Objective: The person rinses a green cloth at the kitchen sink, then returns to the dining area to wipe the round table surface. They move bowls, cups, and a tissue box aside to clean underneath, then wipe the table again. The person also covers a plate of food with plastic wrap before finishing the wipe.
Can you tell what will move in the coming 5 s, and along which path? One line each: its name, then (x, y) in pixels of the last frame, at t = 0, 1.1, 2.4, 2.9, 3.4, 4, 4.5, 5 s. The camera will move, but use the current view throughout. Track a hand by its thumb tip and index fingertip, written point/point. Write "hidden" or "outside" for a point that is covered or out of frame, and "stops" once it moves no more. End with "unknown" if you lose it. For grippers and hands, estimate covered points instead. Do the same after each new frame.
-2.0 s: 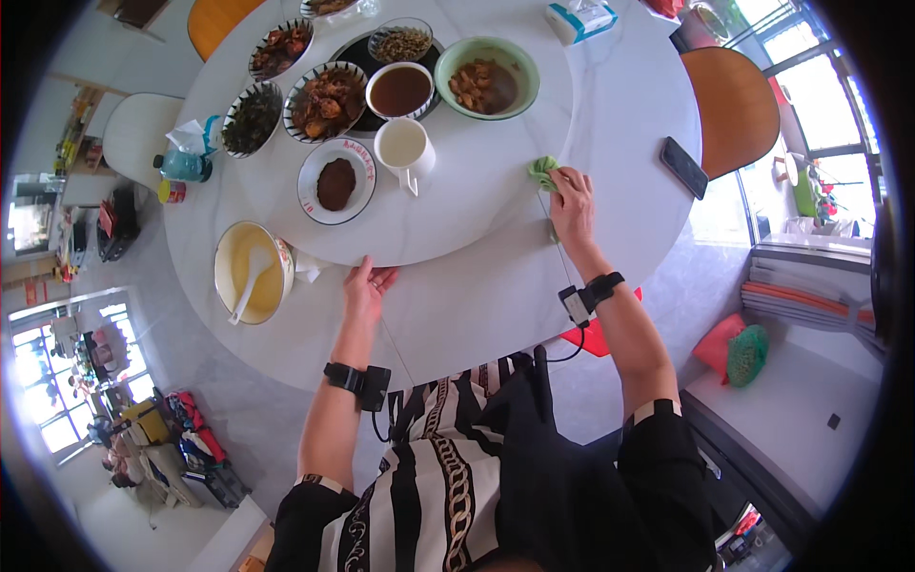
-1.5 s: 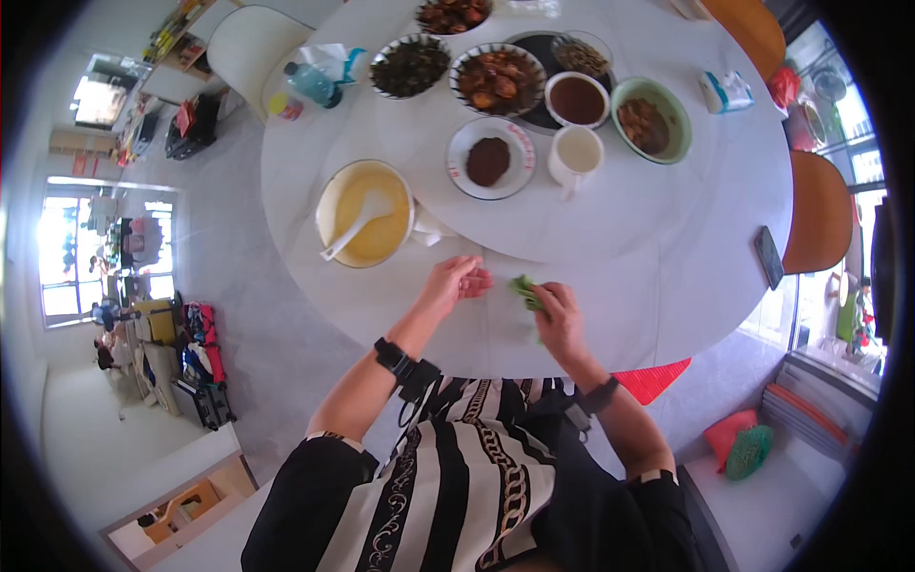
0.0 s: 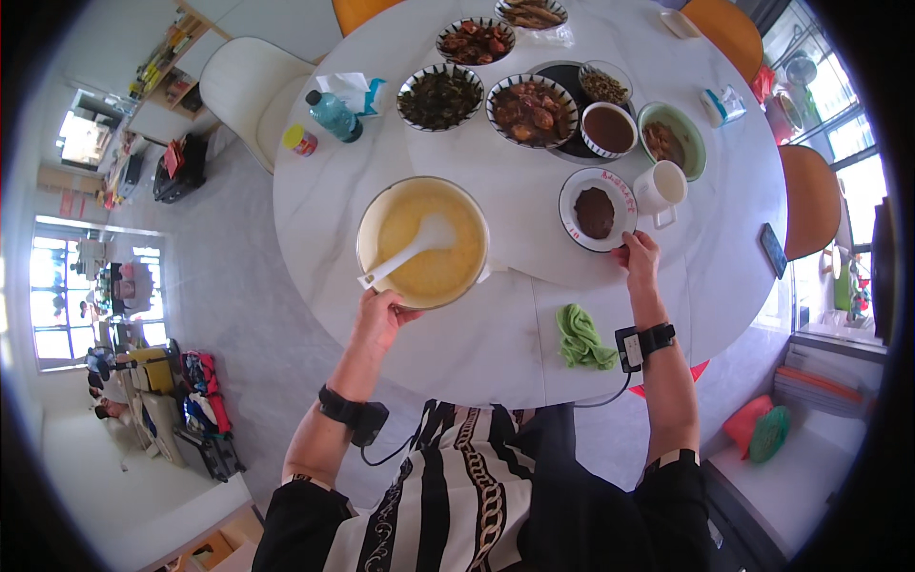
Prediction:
green cloth: (582, 337) (460, 165) (532, 298) (488, 320) (524, 313) (593, 339) (533, 330) (494, 326)
large enamel soup pot with ladle: (423, 243) (375, 270) (502, 196) stops
left hand: (398, 295)/(403, 274) (357, 322)/(362, 302) (475, 234)/(472, 221) (435, 285)/(440, 279) (453, 347)/(459, 343) (412, 356)/(415, 356) stops
right hand: (624, 231)/(621, 233) (466, 189)/(464, 163) (519, 328)/(539, 291) (502, 343)/(495, 322) (525, 331)/(522, 312) (610, 337)/(614, 316) (505, 374)/(527, 341) (501, 356)/(499, 337)

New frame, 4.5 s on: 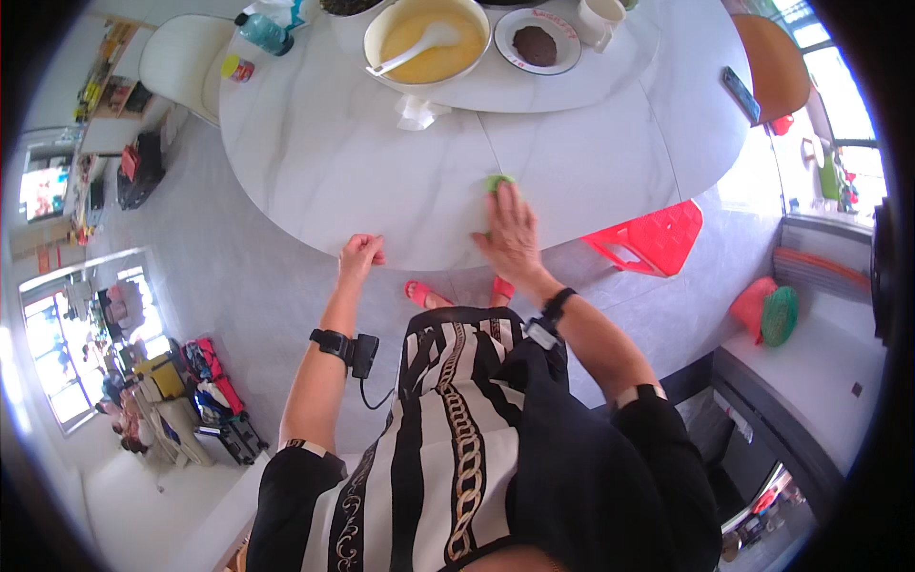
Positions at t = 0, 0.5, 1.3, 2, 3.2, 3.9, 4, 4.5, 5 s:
green cloth: (500, 189) (450, 190) (642, 185) (510, 172) (313, 178) (335, 70) (325, 63) (263, 101) (338, 194)
left hand: (377, 237)/(378, 241) (375, 239)/(381, 241) (373, 240)/(376, 243) (377, 240)/(380, 244) (311, 289)/(318, 290) (293, 288)/(299, 289) (285, 281)/(291, 281) (261, 252)/(267, 254) (225, 242)/(230, 244)
right hand: (480, 235)/(493, 193) (468, 211)/(460, 189) (621, 197)/(645, 181) (507, 209)/(502, 179) (325, 214)/(315, 185) (327, 96)/(339, 67) (320, 87)/(330, 57) (276, 132)/(269, 108) (334, 209)/(348, 187)

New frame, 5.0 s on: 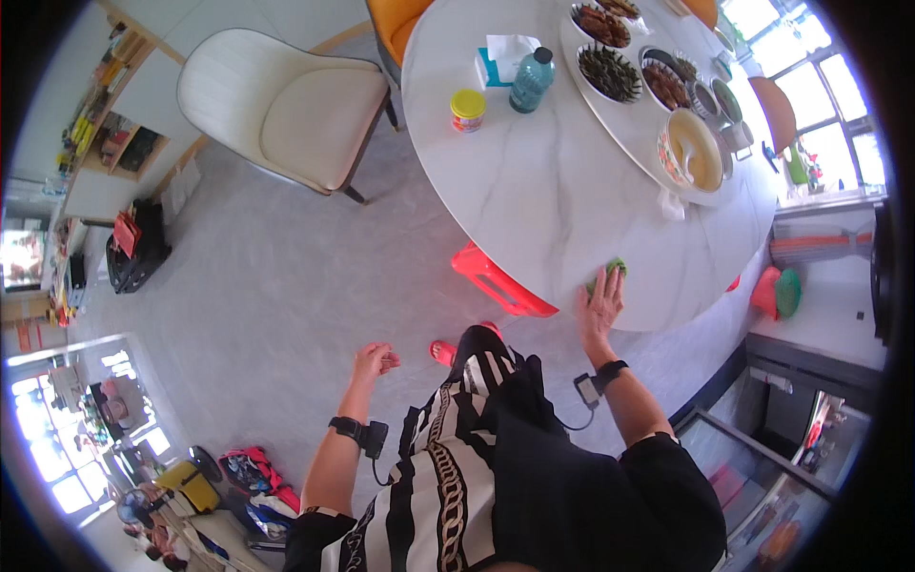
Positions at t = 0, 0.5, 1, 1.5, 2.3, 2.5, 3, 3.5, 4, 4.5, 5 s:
green cloth: (609, 275) (529, 153) (510, 147) (510, 147) (510, 147) (511, 141) (545, 149) (539, 78) (532, 48) (505, 57) (512, 60)
small jar with yellow lid: (467, 110) (467, 110) (468, 114) (499, 108) (592, 164) stops
teal bottle with black cap: (530, 82) (530, 82) (530, 82) (611, 128) (667, 221) stops
white and teal tissue pack: (508, 61) (508, 61) (508, 61) (508, 61) (508, 61) (508, 61) (503, 70) (414, 40) (387, 52) (406, 34) (423, 38)
left hand: (387, 344)/(391, 346) (403, 234)/(404, 234) (474, 142)/(466, 95) (499, 130)/(505, 93) (581, 175)/(594, 146) (491, 92)/(486, 99) (472, 75)/(470, 81) (380, 53)/(384, 53) (354, 71)/(358, 69) (373, 48)/(379, 48) (385, 51)/(390, 52)
right hand: (583, 289)/(604, 267) (489, 177)/(521, 151) (543, 91)/(565, 75) (634, 125)/(647, 125) (661, 214)/(669, 205) (497, 182)/(505, 155) (538, 144)/(563, 139) (520, 67)/(548, 66) (528, 25)/(558, 30) (502, 53)/(510, 41) (506, 61)/(523, 51)

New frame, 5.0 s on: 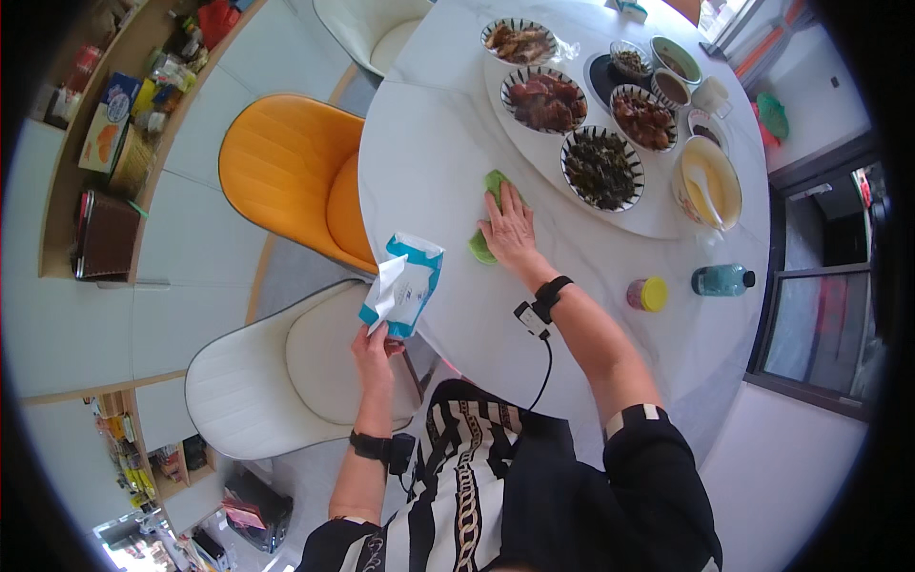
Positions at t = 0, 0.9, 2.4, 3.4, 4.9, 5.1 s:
green cloth: (490, 214) (474, 138) (403, 133) (508, 265) (548, 352) (590, 364)
white and teal tissue pack: (403, 285) (381, 235) (313, 232) (436, 175) (446, 180) (446, 180)
left hand: (381, 323)/(383, 314) (361, 274)/(362, 263) (301, 275)/(305, 268) (407, 200)/(410, 207) (435, 335)/(432, 353) (436, 335)/(429, 353)
right hand: (485, 220)/(491, 193) (459, 153)/(469, 125) (395, 153)/(396, 121) (502, 285)/(500, 252) (533, 393)/(538, 355) (565, 402)/(573, 365)

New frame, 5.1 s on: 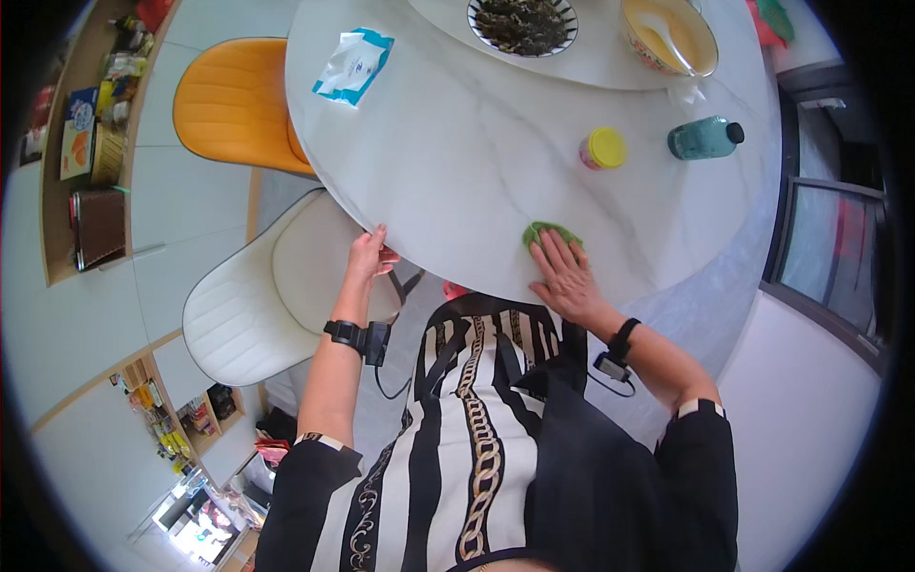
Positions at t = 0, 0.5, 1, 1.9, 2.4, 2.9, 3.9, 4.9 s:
green cloth: (549, 237) (464, 250) (589, 244) (715, 231) (758, 279) (798, 204) (824, 112) hidden
left hand: (383, 222)/(383, 243) (383, 220)/(379, 241) (381, 214)/(376, 233) (630, 303)/(621, 309) (828, 281)/(822, 280) unknown
right hand: (527, 285)/(529, 239) (463, 286)/(457, 252) (570, 262)/(594, 238) (719, 227)/(727, 212) (762, 270)/(762, 260) (800, 271)/(799, 267) (823, 104)/(820, 104) unknown

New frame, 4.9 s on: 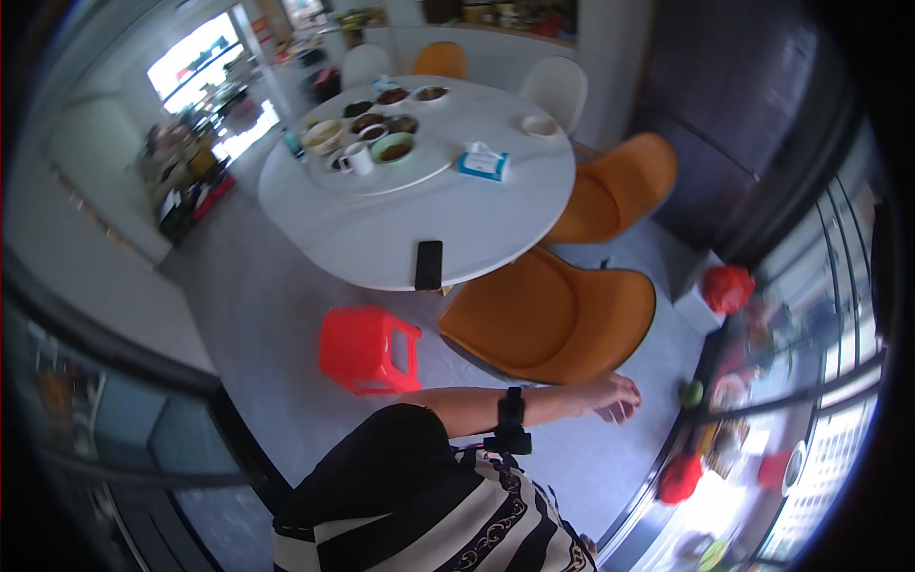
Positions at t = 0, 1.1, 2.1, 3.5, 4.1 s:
green cloth: hidden (717, 330) (678, 175) (574, 130) (535, 104)
left hand: (632, 395)/(631, 403) (688, 211)/(689, 217) (641, 225)/(646, 233) (663, 224)/(666, 242) (662, 216)/(666, 235)
right hand: (604, 524)/(601, 523) (711, 313)/(708, 315) (671, 168)/(667, 171) (566, 128)/(565, 133) (530, 100)/(522, 104)

